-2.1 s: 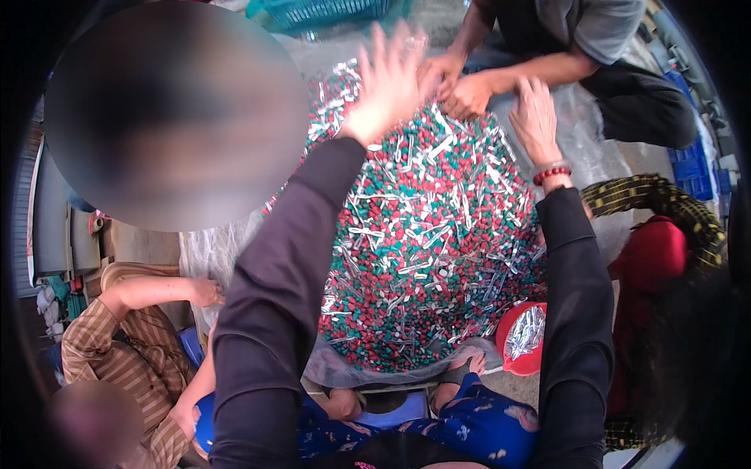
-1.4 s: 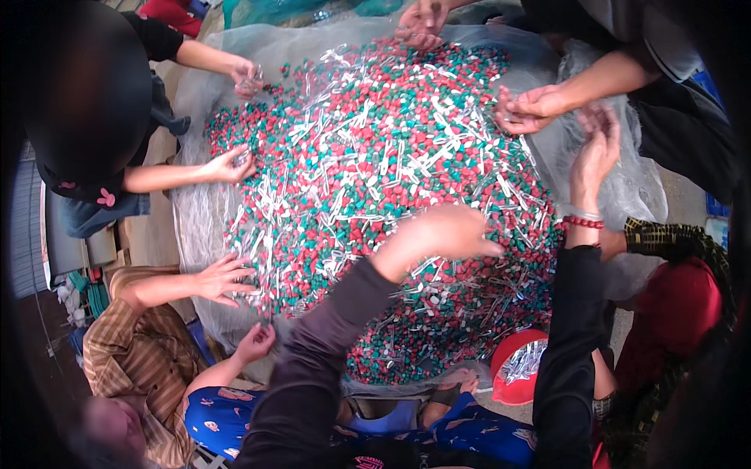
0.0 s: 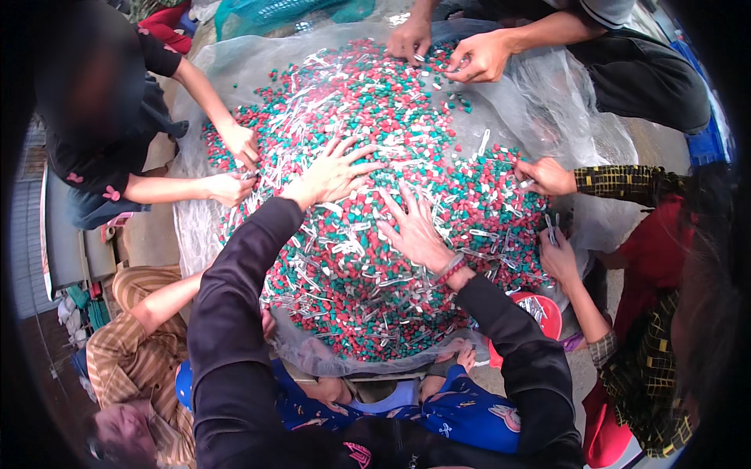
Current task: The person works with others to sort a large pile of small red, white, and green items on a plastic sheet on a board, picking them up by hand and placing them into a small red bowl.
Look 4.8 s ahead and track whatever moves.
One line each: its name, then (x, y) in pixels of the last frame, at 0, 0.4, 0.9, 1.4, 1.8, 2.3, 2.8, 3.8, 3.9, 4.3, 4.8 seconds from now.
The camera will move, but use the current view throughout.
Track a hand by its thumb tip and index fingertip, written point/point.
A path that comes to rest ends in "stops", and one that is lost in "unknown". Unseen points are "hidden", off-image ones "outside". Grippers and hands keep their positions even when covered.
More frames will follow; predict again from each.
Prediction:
pile of red, green and white pieces: (375, 205) (366, 209) (377, 197) (376, 188) (372, 193) stops
bunch of silver metal clips: hidden hidden hidden hidden hidden (444, 341) (431, 300) (428, 317) (436, 331) (403, 325) (440, 303)
left hand: (366, 182)/(382, 163) (351, 136)/(362, 122) (370, 117)/(379, 105) (448, 124)/(452, 105) (377, 191)/(379, 185) (295, 253)/(286, 251) (382, 308)/(383, 299) (388, 293)/(376, 273) (378, 284)/(378, 274) (357, 294)/(348, 278) (336, 319)/(335, 324)
right hand: (384, 224)/(386, 192) (372, 199)/(354, 174) (483, 114)/(477, 93) (493, 153)/(475, 129) (442, 218)/(434, 196) (454, 348)/(435, 337) (419, 304)/(435, 304) (419, 317)/(423, 303) (432, 328)/(436, 308) (385, 335)/(403, 325) (430, 303)/(435, 295)

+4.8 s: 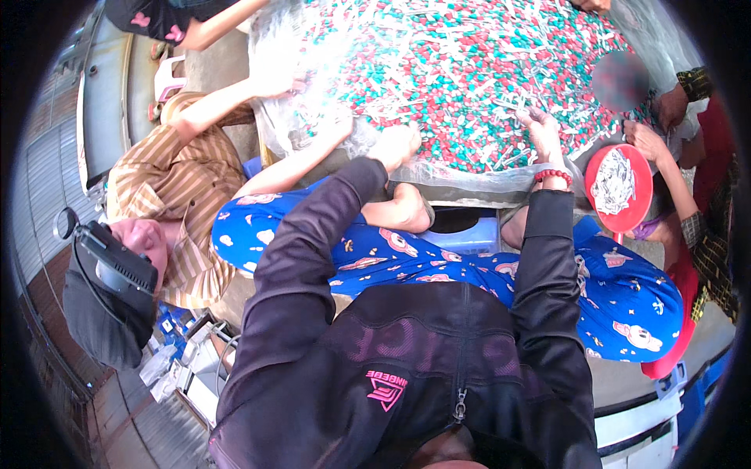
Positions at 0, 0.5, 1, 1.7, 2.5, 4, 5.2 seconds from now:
bunch of silver metal clips: (528, 115) (531, 119) (545, 93) (503, 114) (512, 122) (564, 104) (613, 175)
left hand: (413, 131)/(410, 140) (400, 111)/(395, 105) (423, 68)/(416, 68) (436, 101)/(422, 103) (485, 90)/(459, 80) (457, 107)/(443, 101) (496, 150)/(497, 145)
right hand: (520, 110)/(521, 108) (535, 105)/(532, 105) (539, 82)/(530, 85) (490, 110)/(502, 107) (495, 122)/(506, 124) (574, 102)/(561, 97) (617, 180)/(636, 172)

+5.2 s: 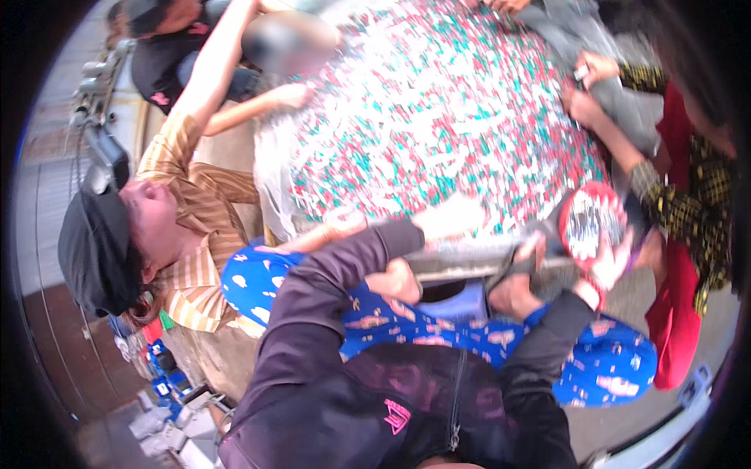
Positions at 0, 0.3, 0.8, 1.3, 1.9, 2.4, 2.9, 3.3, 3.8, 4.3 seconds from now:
bunch of silver metal clips: hidden hidden hidden (480, 147) (521, 193) (494, 177) (525, 168) (484, 179) (496, 163) (474, 157)
left hand: (483, 226)/(484, 222) (463, 242)/(462, 237) (483, 238)/(485, 229) (420, 149)/(426, 139) (481, 179)/(481, 169) (460, 193)/(460, 181) (458, 164)/(451, 158) (426, 159)/(419, 161) (421, 178)/(410, 181) (413, 200)/(402, 201)
right hand: (605, 236)/(624, 223) (598, 229)/(612, 219) (500, 222)/(511, 210) (467, 151)/(477, 140) (501, 202)/(517, 193) (487, 178)/(491, 188) (516, 173)/(514, 166) (479, 192)/(491, 181) (486, 167)/(488, 174) (472, 154)/(472, 163)

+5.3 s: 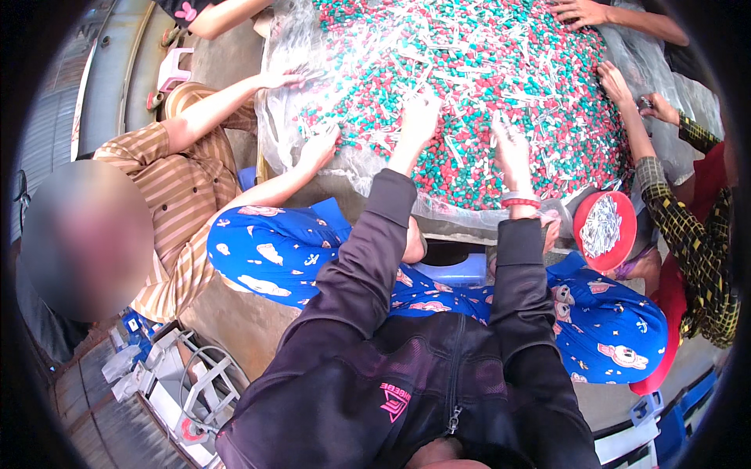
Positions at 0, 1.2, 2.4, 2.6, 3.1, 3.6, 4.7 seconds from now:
bunch of silver metal clips: (502, 124) (486, 145) (553, 175) (523, 157) (495, 127) (481, 125) (481, 135)
left hand: (439, 102)/(437, 109) (476, 114)/(461, 95) (453, 123)/(444, 122) (452, 112)/(448, 119) (399, 151)/(393, 142) (467, 120)/(458, 125) (431, 133)/(417, 125)
right hand: (496, 125)/(492, 129) (502, 134)/(485, 125) (539, 183)/(556, 172) (514, 165)/(526, 154) (474, 145)/(499, 105) (471, 127)/(475, 114) (479, 140)/(485, 135)

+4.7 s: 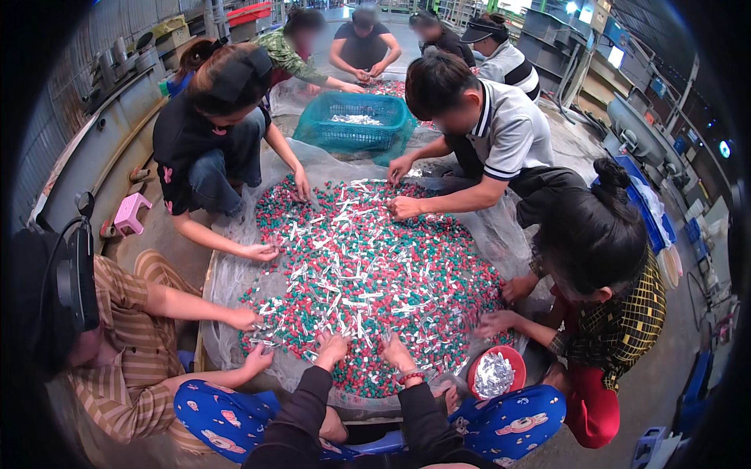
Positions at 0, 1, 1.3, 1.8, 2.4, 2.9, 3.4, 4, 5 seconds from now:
bunch of silver metal clips: (387, 338) (423, 325) (379, 333) (422, 338) (392, 339) (460, 338) (449, 357) (427, 350) (440, 339)
left hand: (348, 340)/(337, 335) (336, 340)/(329, 346) (364, 332)/(362, 326) (330, 333)/(324, 328) (359, 331)/(355, 335) (396, 343)/(390, 336) (397, 362)/(390, 359) (397, 357)/(386, 353) (386, 362)/(385, 359)
right hand: (386, 341)/(391, 337) (408, 326)/(411, 331) (371, 338)/(379, 335) (410, 339)/(412, 342) (384, 348)/(387, 346) (451, 336)/(449, 345) (441, 360)/(447, 365) (418, 356)/(427, 357) (434, 338)/(427, 343)

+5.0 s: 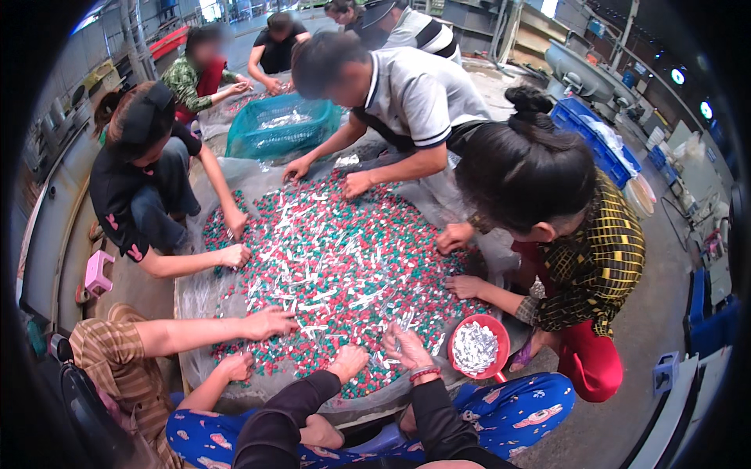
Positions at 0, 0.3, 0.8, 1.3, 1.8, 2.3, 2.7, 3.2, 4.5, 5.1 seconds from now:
bunch of silver metal clips: (402, 325) (404, 331) (377, 335) (477, 336) hidden hidden hidden hidden hidden hidden
bunch of silver metal clips: hidden hidden hidden hidden hidden (400, 356) (356, 351) (355, 327) (367, 313) (500, 328)
left hand: (360, 359)/(358, 357) (337, 328)/(333, 320) (365, 321)/(355, 313) (378, 350)/(384, 344) (366, 353)/(367, 348) (366, 350)/(361, 344) (335, 318)/(329, 321) (306, 339)/(305, 343) (358, 321)/(362, 310) (370, 361)/(375, 350)
right hand: (395, 325)/(391, 332) (393, 332)/(384, 327) (392, 328)/(371, 323) (484, 326)/(484, 319) (415, 345)/(426, 332) (393, 359)/(400, 358) (350, 358)/(351, 348) (350, 338)/(351, 326) (371, 302)/(351, 305) (511, 315)/(500, 319)

